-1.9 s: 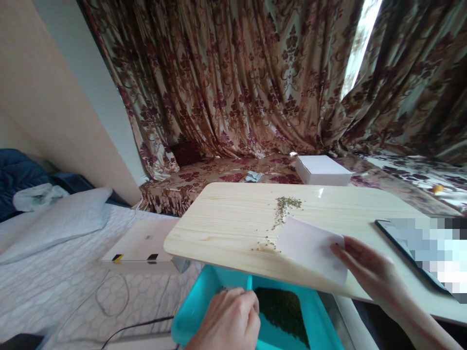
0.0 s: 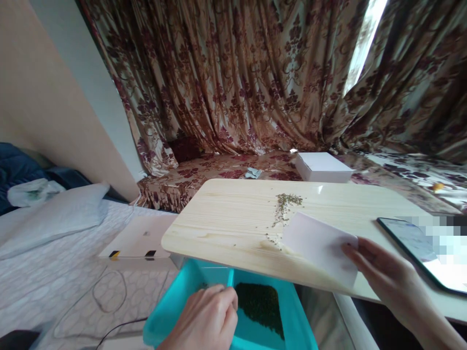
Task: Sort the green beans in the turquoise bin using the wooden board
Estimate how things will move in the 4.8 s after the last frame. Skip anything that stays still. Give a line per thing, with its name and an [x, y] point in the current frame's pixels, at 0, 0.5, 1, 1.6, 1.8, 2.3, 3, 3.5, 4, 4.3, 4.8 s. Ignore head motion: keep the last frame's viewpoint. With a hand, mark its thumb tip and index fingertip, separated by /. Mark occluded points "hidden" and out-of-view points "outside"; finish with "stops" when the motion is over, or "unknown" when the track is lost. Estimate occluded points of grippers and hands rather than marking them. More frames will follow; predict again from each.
translucent white plastic card: [320, 248] [321, 247] [311, 243] [306, 239] [314, 242] [323, 254] [313, 241] [303, 243] [319, 256] [318, 257] [309, 249]
turquoise divided plastic bin: [231, 313] [242, 311] [246, 313] [246, 321] [246, 320] [248, 317] stops
left hand: [225, 301]/[235, 317] [234, 302]/[245, 316] [239, 303]/[250, 318] stops
right hand: [340, 247]/[344, 243] [335, 249]/[337, 246] [326, 239]/[334, 246] [319, 238]/[326, 245] [328, 243]/[336, 246] [345, 258]/[345, 251] [326, 240]/[335, 242] [317, 240]/[322, 240] [338, 260]/[338, 254] [337, 262]/[337, 257] [324, 249]/[325, 244]

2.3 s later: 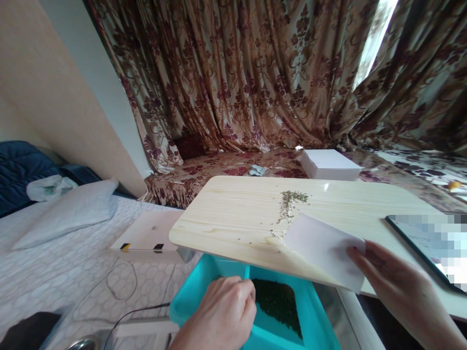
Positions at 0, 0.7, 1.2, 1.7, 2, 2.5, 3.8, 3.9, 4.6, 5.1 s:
translucent white plastic card: [325, 250] [315, 238] [304, 239] [320, 252] [319, 254] [311, 246] [294, 237] [285, 235] [296, 239] [334, 234]
turquoise divided plastic bin: [250, 309] [249, 306] [246, 306] [247, 307] [248, 308] [248, 307] [242, 309] [235, 308] [217, 310] [247, 311]
left hand: [242, 295]/[252, 310] [242, 295]/[252, 308] [241, 293]/[250, 309] [241, 294]/[251, 310] [241, 295]/[251, 311] [242, 295]/[251, 310] [235, 294]/[243, 309] [229, 292]/[235, 308] [210, 295]/[216, 312] [239, 301]/[248, 316]
right hand: [346, 254]/[346, 247] [328, 237]/[337, 238] [319, 236]/[324, 236] [339, 256]/[339, 251] [338, 259]/[338, 254] [325, 245]/[326, 240] [307, 244]/[312, 246] [296, 233]/[305, 241] [308, 243]/[313, 238] [354, 235]/[356, 231]

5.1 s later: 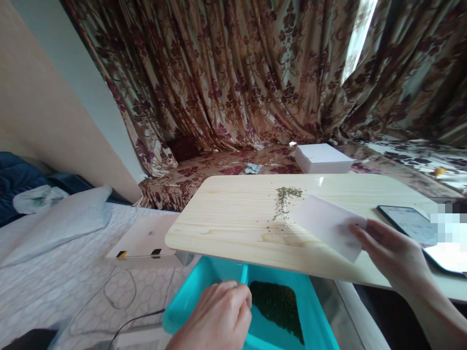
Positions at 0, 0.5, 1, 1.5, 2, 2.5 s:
translucent white plastic card: [328, 227] [329, 229] [332, 234] [317, 234] [327, 236] [322, 236]
left hand: [238, 300]/[248, 315] [241, 301]/[251, 317] [243, 301]/[252, 317] [246, 302]/[255, 317] stops
right hand: [347, 226]/[349, 222] [347, 228]/[351, 227] [352, 232]/[354, 229] [334, 228]/[338, 228] [347, 234]/[352, 233] [340, 233]/[344, 232]

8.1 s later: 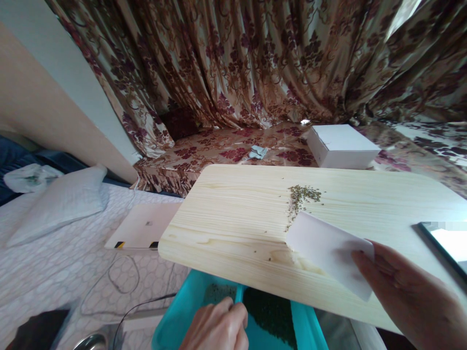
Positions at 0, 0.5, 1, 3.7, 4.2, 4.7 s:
translucent white plastic card: [330, 253] [313, 254] [294, 234] [350, 247] [347, 292] [326, 246]
turquoise divided plastic bin: hidden [239, 320] [239, 321] hidden [312, 344] [313, 344]
right hand: [355, 253]/[351, 251] [338, 259]/[334, 253] [314, 237]/[309, 235] [376, 252]/[372, 248] [377, 294]/[373, 288] [347, 245]/[355, 255]

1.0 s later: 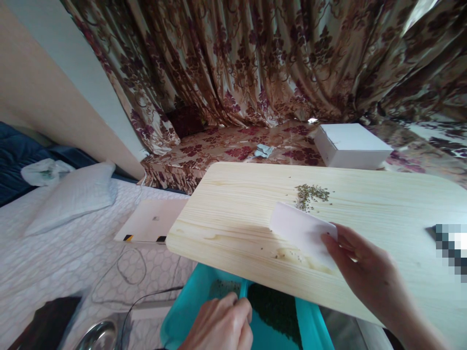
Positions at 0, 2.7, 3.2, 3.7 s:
translucent white plastic card: [303, 232] [360, 248] [357, 292] [335, 246]
turquoise divided plastic bin: [245, 316] hidden [319, 342] [320, 342]
right hand: [324, 236]/[318, 234] [388, 254]/[383, 249] [390, 295]/[385, 289] [358, 245]/[366, 256]

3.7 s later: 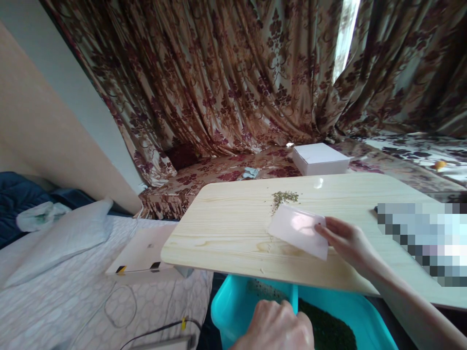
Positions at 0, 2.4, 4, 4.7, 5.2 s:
translucent white plastic card: [298, 230] [310, 219] [315, 226] [310, 227] [307, 227]
turquoise divided plastic bin: [297, 319] [254, 317] [253, 316] [254, 329] [254, 329]
left hand: [296, 339]/[299, 344] [248, 336]/[256, 346] [246, 334]/[256, 344] [249, 335]/outside [247, 330]/[256, 349]
right hand: [310, 224]/[321, 235] [321, 212]/[322, 214] [326, 218]/[329, 222] [319, 218]/[319, 219] [317, 220]/[317, 222]

